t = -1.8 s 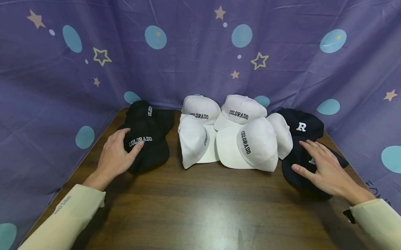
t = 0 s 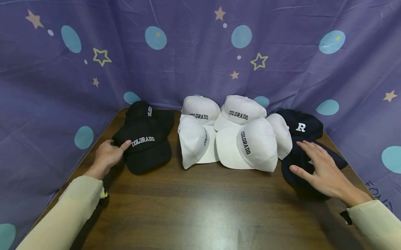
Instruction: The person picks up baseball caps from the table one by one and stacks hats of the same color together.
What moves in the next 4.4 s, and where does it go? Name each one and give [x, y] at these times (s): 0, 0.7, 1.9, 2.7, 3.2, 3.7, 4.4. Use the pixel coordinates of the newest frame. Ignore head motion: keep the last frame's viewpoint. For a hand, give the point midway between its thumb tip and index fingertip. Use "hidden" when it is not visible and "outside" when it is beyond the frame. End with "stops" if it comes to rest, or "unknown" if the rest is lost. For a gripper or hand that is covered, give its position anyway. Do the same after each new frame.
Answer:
black Colorado cap: [143, 144] [151, 145] [145, 150] [143, 168] [148, 176] [158, 180] [154, 179]
left hand: [115, 140] [122, 139] [119, 136] [116, 146] [124, 152] [137, 157] [135, 157]

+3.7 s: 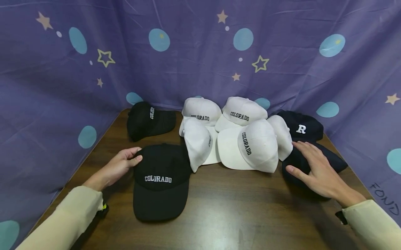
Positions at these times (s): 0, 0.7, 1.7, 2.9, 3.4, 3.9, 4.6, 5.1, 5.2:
left hand: [140, 157] [138, 157] [136, 145] [141, 139] [146, 140] [149, 141] stops
right hand: [286, 156] [286, 156] [284, 158] [270, 166] [264, 169] [263, 157] [264, 143] [268, 138] [268, 138]

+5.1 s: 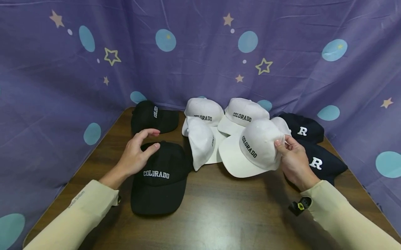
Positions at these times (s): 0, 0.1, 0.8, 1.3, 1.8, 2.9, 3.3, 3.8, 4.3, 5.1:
white Colorado cap: [252, 148] [252, 148] [246, 160] [242, 171] [239, 179] [232, 180] [232, 180] [235, 182] stops
right hand: [270, 138] [270, 138] [264, 145] [257, 152] [252, 157] [240, 155] [240, 153] [243, 148] [248, 145] [265, 144]

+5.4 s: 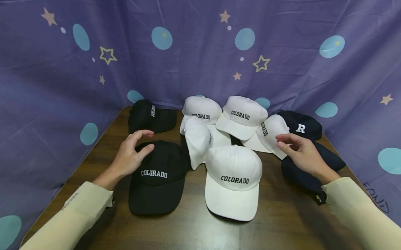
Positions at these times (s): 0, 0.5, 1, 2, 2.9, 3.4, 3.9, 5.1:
navy cap with letter R: [303, 176] [303, 176] [303, 176] [303, 176] [310, 171] [312, 170] [320, 171] [310, 183]
left hand: [149, 139] [155, 141] [167, 144] [194, 150] [205, 152] [207, 152] [208, 152] [211, 153]
right hand: [272, 141] [289, 139] [298, 139] [313, 139] unknown

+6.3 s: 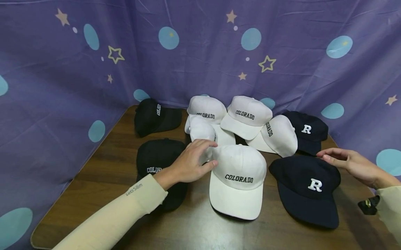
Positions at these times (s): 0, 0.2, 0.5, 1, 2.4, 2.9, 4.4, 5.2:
left hand: [213, 154] [212, 154] [211, 154] [207, 153] [190, 142] [178, 134] [139, 115] [133, 119]
right hand: [315, 156] [315, 153] [312, 150] [302, 147] [281, 147] [276, 149] stops

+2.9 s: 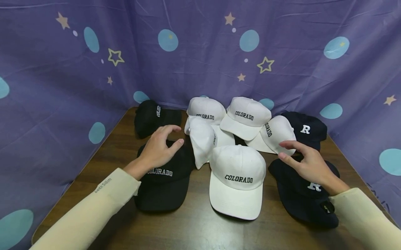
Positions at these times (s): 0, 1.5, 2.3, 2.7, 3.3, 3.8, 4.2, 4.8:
black Colorado cap: [156, 116] [156, 116] [158, 118] [158, 121] [153, 118] [147, 112] [148, 110] [148, 114]
left hand: [177, 135] [139, 116] [133, 120] [138, 120] [134, 109] [129, 97] [125, 92] [117, 92]

